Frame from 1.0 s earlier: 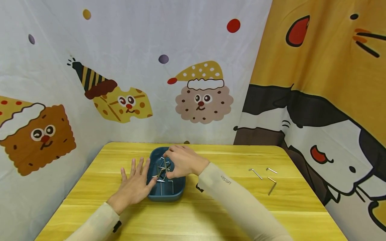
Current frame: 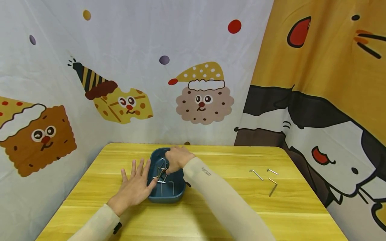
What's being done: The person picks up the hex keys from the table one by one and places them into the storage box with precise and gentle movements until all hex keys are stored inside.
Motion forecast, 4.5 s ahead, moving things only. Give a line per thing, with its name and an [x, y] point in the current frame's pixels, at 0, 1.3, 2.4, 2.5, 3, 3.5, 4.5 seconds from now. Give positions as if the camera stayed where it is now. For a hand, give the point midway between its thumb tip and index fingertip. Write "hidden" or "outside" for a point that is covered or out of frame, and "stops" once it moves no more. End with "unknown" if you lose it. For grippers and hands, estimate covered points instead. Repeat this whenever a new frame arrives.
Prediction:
long metal hex key: [165, 164] [175, 166] stops
right hand: [167, 167] [172, 168] [205, 174] [210, 174] [234, 174] [246, 172] [249, 176]

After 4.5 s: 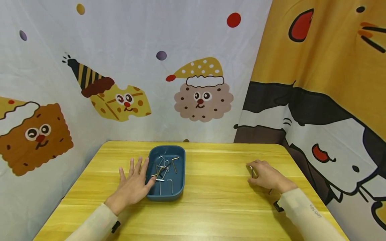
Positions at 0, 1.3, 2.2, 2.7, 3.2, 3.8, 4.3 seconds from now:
medium silver hex key: [253, 171] [253, 172] [249, 172] [243, 172] [232, 171] [218, 171] [205, 170]
right hand: [249, 174] [251, 175] [247, 176] [241, 173] [231, 172] [217, 171] [203, 171]

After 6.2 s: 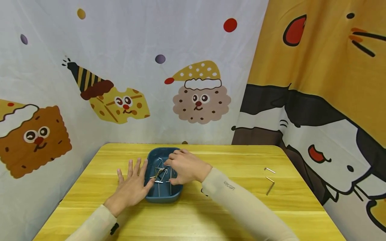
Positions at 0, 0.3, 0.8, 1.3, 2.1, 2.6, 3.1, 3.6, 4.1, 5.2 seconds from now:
medium silver hex key: [171, 173] [167, 175] [161, 180] [165, 186] stops
right hand: [168, 174] [164, 176] [160, 183] [163, 180] [187, 175] [217, 174] [242, 177] [256, 179] [266, 184] [267, 188]

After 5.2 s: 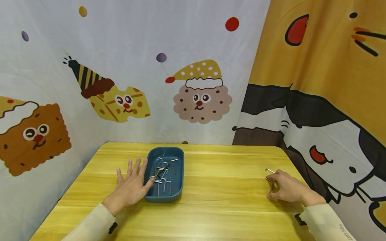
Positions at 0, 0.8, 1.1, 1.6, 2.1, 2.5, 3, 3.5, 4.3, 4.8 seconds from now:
long metal hex key: [271, 187] [268, 188] [263, 186] [254, 183] [245, 182] [236, 180] [224, 177] [214, 174] [190, 168] [178, 166]
right hand: [268, 189] [264, 190] [260, 187] [252, 183] [242, 182] [234, 179] [222, 177] [211, 174] [188, 168] [174, 167]

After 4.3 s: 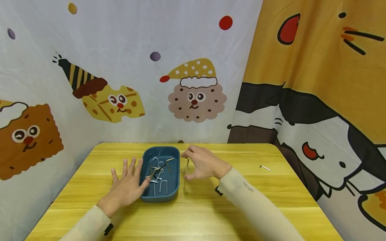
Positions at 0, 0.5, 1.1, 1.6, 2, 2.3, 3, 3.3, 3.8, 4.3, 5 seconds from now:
long metal hex key: [186, 167] [173, 166] [164, 167] [157, 167] [153, 169] stops
right hand: [184, 167] [170, 166] [161, 167] [155, 167] [151, 168] [153, 166] [169, 163] [181, 161] [208, 162] [229, 162] [258, 165]

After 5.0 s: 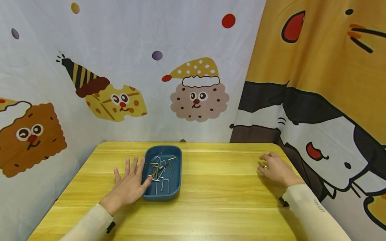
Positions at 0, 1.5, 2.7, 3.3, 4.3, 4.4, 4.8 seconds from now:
small silver hex key: [265, 167] hidden hidden [257, 177] [224, 169] [220, 169] [208, 168]
right hand: [260, 165] [264, 171] [265, 172] [255, 173] [225, 167] [222, 167] [209, 166]

